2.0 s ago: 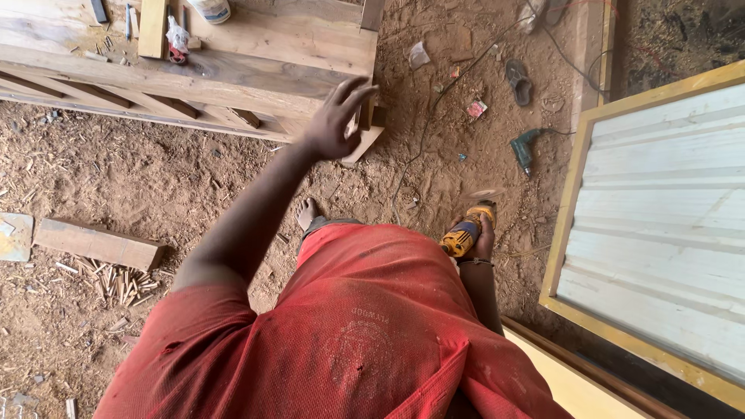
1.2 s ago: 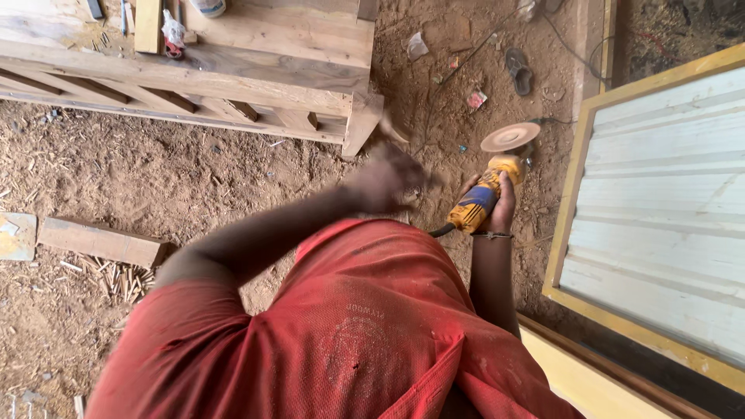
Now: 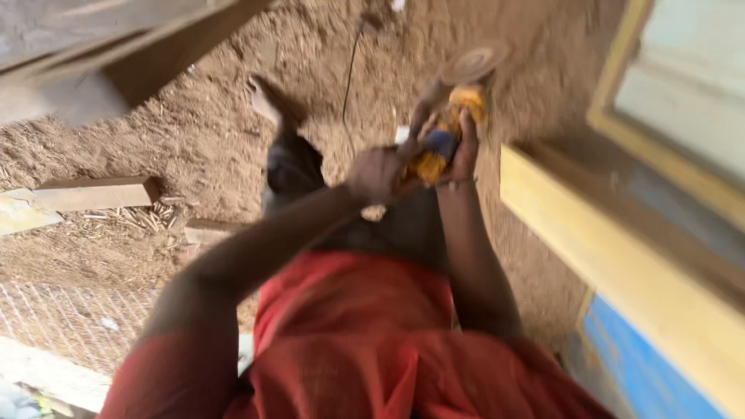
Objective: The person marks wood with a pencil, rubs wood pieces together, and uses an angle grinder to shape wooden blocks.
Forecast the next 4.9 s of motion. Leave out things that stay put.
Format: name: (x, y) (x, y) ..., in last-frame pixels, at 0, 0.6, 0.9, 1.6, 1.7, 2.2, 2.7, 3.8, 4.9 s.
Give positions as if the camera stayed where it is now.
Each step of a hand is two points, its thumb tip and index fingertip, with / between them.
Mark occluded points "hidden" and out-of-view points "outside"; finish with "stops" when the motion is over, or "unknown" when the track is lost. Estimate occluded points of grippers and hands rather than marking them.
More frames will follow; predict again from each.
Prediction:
yellow angle grinder with sanding disc: (454, 122) (471, 69) (454, 75) (410, 152) (396, 159) (390, 130) (412, 108) (407, 148) (402, 156)
small wooden block: hidden hidden hidden (167, 252) outside outside hidden hidden outside
left hand: (420, 179)/(413, 144) (353, 56)/(355, 39) (372, 62)/(372, 49) (144, 277)/(138, 181) outside outside unknown
right hand: (468, 108)/(449, 101) (487, 69)/(462, 62) (468, 71)/(446, 71) (421, 140)/(395, 138) (406, 154)/(381, 148) (397, 127)/(370, 106) (427, 107)/(395, 87) (417, 151)/(394, 123) (408, 164)/(388, 134)

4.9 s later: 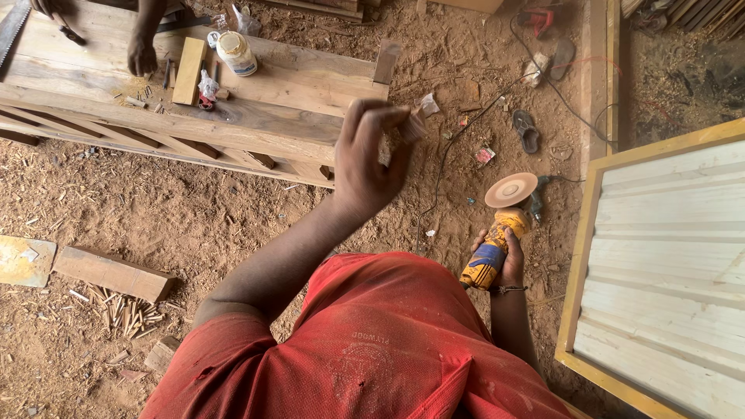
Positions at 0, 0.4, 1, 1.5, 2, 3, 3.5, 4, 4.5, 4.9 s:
yellow angle grinder with sanding disc: (502, 233) (501, 237) (501, 237) (503, 241) (501, 227) (472, 218) (451, 223) (435, 224) (421, 235) (419, 230)
small wooden block: (410, 128) (384, 131) (378, 143) (381, 158) (379, 160) (367, 168) (381, 161) (386, 160) (392, 157) (394, 156)
left hand: (409, 129)/(401, 110) (376, 133)/(380, 109) (374, 157)/(373, 151) (373, 166)/(381, 145) (387, 187)/(386, 152) (379, 178)/(378, 156) (384, 159)/(384, 156) (388, 156)/(388, 157) stops
right hand: (511, 229)/(492, 227) (513, 232)/(494, 230) (511, 233)/(495, 229) (512, 235)/(497, 230) (511, 222)/(496, 216) (466, 216)/(478, 197) (442, 224)/(461, 195) (426, 227)/(440, 200) (410, 238)/(434, 209) (407, 233)/(431, 205)

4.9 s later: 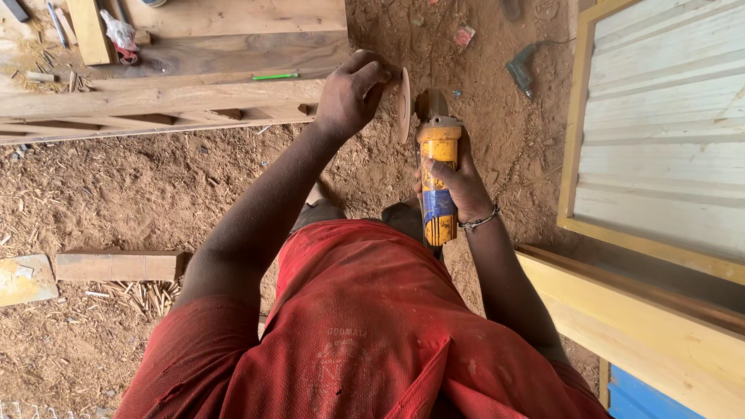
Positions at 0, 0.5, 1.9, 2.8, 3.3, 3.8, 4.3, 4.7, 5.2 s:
right hand: (428, 163)/(444, 122) (428, 161)/(440, 124) (422, 164)/(429, 139) (429, 161)/(438, 130) (426, 160)/(436, 129) (422, 161)/(428, 138) (418, 163)/(424, 135) (424, 167)/(434, 132) (428, 160)/(440, 126)

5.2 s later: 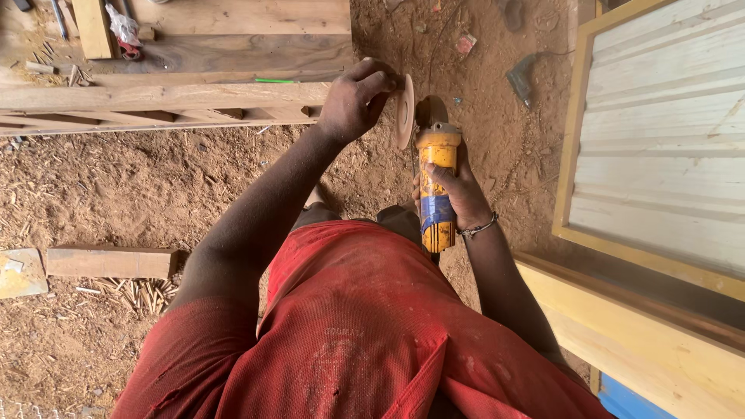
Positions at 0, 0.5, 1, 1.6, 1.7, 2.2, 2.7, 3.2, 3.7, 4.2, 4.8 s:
yellow angle grinder with sanding disc: (436, 162) (434, 159) (422, 162) (471, 166) (480, 162) (486, 154) (482, 155) (460, 151) (446, 148) (443, 155) (442, 153)
small wooden block: (398, 83) (398, 83) (397, 81) (389, 87) (393, 88) (386, 92) (398, 109) (394, 77) stops
left hand: (393, 88)/(396, 87) (391, 88)/(394, 84) (392, 83)/(391, 84) (362, 81)/(361, 80) (364, 84)/(366, 83) (363, 91)/(361, 90) (372, 100)/(369, 92) (390, 86)/(395, 71) stops
right hand: (431, 167)/(444, 133) (425, 165)/(436, 133) (414, 167)/(421, 141) (466, 164)/(468, 147) (477, 162)/(478, 145) (482, 155)/(479, 140) (477, 155)/(479, 136) (454, 158)/(464, 118) (441, 154)/(450, 114) (437, 160)/(440, 129) (434, 160)/(439, 128)

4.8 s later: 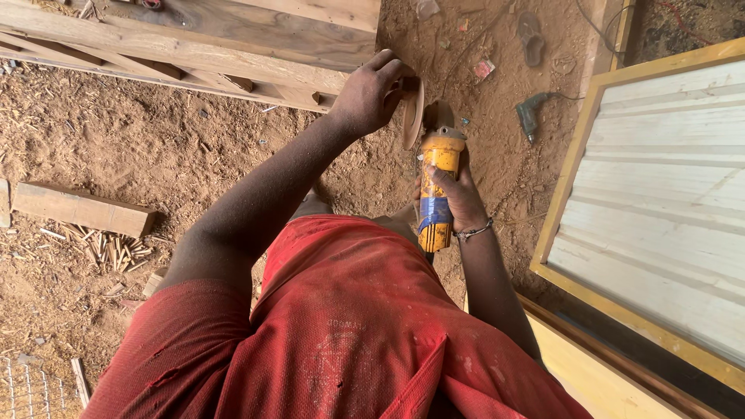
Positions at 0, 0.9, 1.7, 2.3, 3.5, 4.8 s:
yellow angle grinder with sanding disc: (440, 165) (437, 164) (429, 166) (437, 163) (419, 168) (503, 166)
small wooden block: (409, 85) (410, 85) (409, 86) (410, 83) (410, 84) (396, 74)
left hand: (402, 90)/(411, 74) (407, 93)/(411, 74) (409, 94)/(412, 75) (412, 93)/(412, 75) (411, 86)/(411, 74) (373, 71)/(388, 66)
right hand: (431, 170)/(442, 140) (431, 171)/(445, 138) (424, 167)/(436, 137) (430, 168)/(442, 136) (414, 165)/(411, 150) (505, 167)/(491, 160)

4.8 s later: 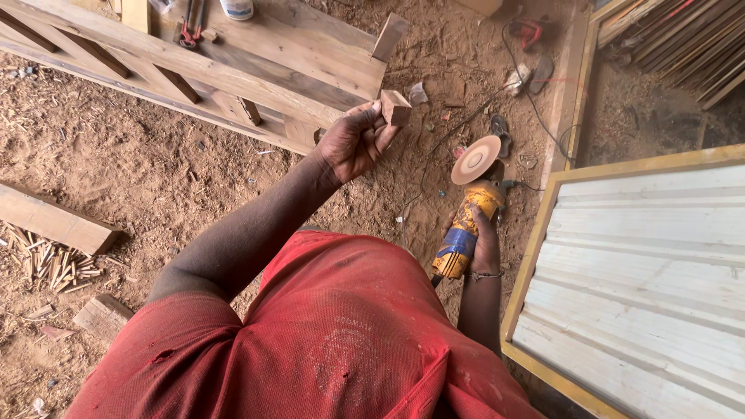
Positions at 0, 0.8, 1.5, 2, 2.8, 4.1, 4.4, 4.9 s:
yellow angle grinder with sanding disc: (475, 209) (503, 201) (498, 193) (484, 205) (482, 211) (432, 197) (427, 196) (422, 197)
small wooden block: (395, 108) (417, 201) (397, 162) (386, 139) (380, 132) (400, 128) stops
left hand: (377, 102)/(389, 101) (432, 187)/(447, 187) (452, 257)/(470, 240) (382, 150)/(392, 132) (364, 147)/(377, 119) (399, 134)/(401, 121) stops
right hand: (477, 209)/(465, 205) (513, 195)/(502, 188) (506, 188)/(494, 181) (492, 195)/(480, 190) (490, 205)/(482, 199) (428, 200)/(441, 176) (422, 198)/(436, 173) (416, 199)/(431, 175)

